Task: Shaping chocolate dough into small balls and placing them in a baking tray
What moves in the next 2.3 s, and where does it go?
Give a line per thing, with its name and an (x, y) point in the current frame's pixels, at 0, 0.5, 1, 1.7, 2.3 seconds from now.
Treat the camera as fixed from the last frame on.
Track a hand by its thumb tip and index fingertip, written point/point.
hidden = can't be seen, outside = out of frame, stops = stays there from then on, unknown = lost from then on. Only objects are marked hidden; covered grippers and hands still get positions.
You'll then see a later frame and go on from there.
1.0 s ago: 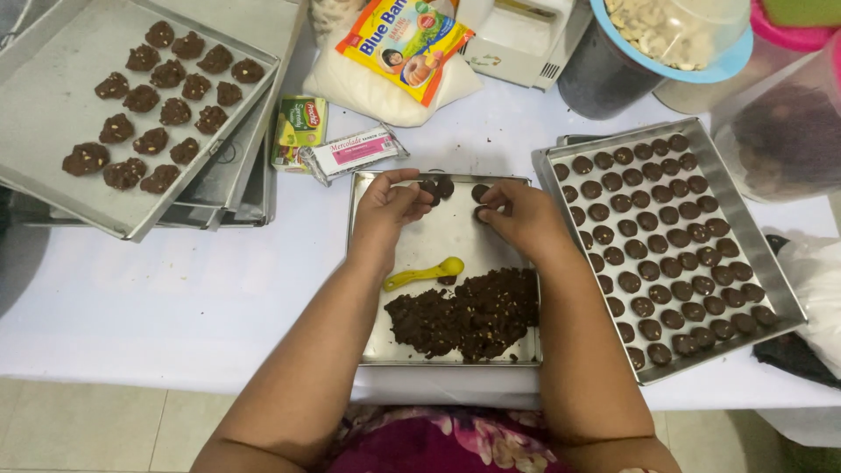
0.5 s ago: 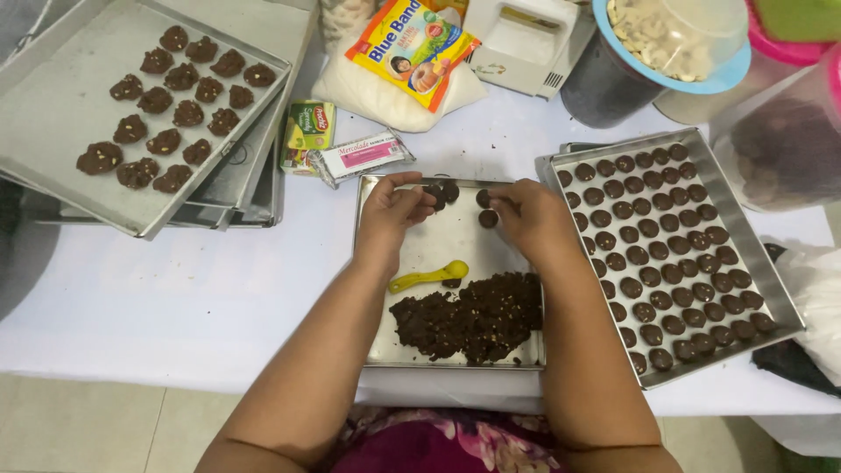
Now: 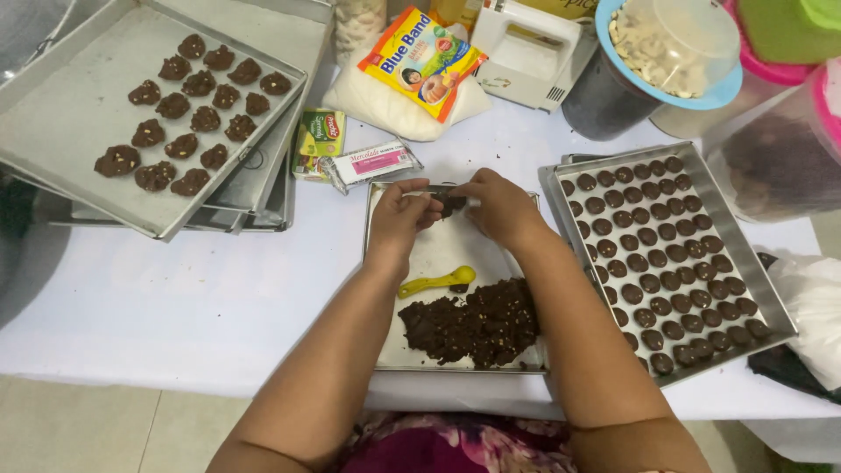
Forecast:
chocolate dough piece: (443, 205) (443, 203) (467, 216) stops
small chocolate dough lump: (456, 200) (474, 199) hidden hidden hidden
left hand: (426, 195)/(427, 183) (429, 197)/(432, 186) (466, 217)/(463, 210) stops
right hand: (472, 212)/(453, 196) (478, 204)/(473, 190) (470, 216)/(466, 199) (466, 223)/(464, 189) (472, 213)/(467, 186)

